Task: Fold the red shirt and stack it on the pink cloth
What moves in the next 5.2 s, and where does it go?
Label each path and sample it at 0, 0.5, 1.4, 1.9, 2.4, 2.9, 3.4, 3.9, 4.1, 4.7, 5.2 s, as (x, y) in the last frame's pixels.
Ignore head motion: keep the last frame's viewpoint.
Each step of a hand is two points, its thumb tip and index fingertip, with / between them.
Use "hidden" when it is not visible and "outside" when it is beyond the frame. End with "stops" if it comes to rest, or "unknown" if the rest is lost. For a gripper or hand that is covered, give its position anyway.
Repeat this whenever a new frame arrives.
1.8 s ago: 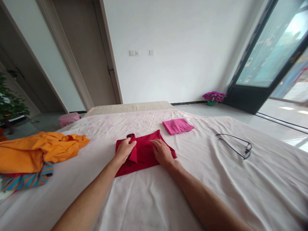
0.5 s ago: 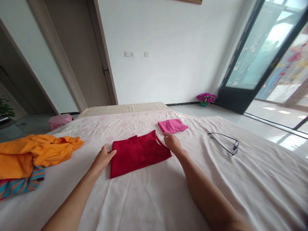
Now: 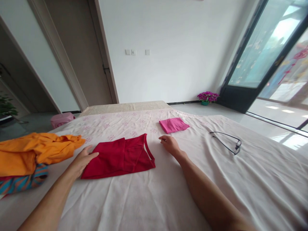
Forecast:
red shirt: (120, 157) (113, 158) (139, 154) (142, 151) (140, 156) (139, 153) (131, 151) stops
left hand: (102, 152)/(95, 145) (101, 159)/(102, 156) (136, 138)/(134, 133) (144, 151)/(139, 142) (137, 143)/(136, 138) (130, 149)/(127, 139) (132, 165)/(137, 158) (128, 158)/(133, 154) (125, 154)/(128, 150) (128, 163)/(136, 160) (126, 152)/(128, 151)
right hand: (163, 141)/(159, 139) (126, 157)/(125, 143) (140, 141)/(139, 140) (150, 141)/(149, 131) (139, 149)/(140, 140) (147, 148)/(149, 140) (150, 157)/(145, 154) (145, 165)/(138, 166) (143, 168)/(137, 168) (140, 171)/(135, 169) (140, 170)/(137, 170)

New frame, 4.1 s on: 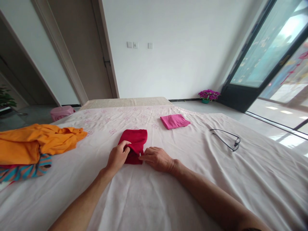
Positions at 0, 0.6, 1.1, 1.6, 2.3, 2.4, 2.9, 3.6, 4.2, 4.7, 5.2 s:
red shirt: (133, 144) (133, 143) (132, 145) (133, 143) (128, 144) (128, 144) (128, 145) (131, 146) (131, 146) (130, 147) (127, 148)
left hand: (127, 147)/(131, 144) (131, 156)/(138, 153) (129, 145)/(130, 145) (128, 152)/(132, 152) (141, 149)/(143, 142) (142, 153)/(144, 144) (146, 163)/(149, 150) (125, 145)/(119, 141) (126, 148)/(122, 144) (124, 150)/(120, 144) (121, 151)/(118, 147)
right hand: (145, 160)/(139, 160) (142, 163)/(138, 162) (142, 162)/(139, 163) (142, 155)/(142, 157) (137, 138)/(135, 131) (133, 137)/(130, 132) (134, 139)/(131, 133) (144, 144)/(146, 139) (140, 143)/(143, 140) (137, 143)/(140, 140) (134, 143)/(135, 142)

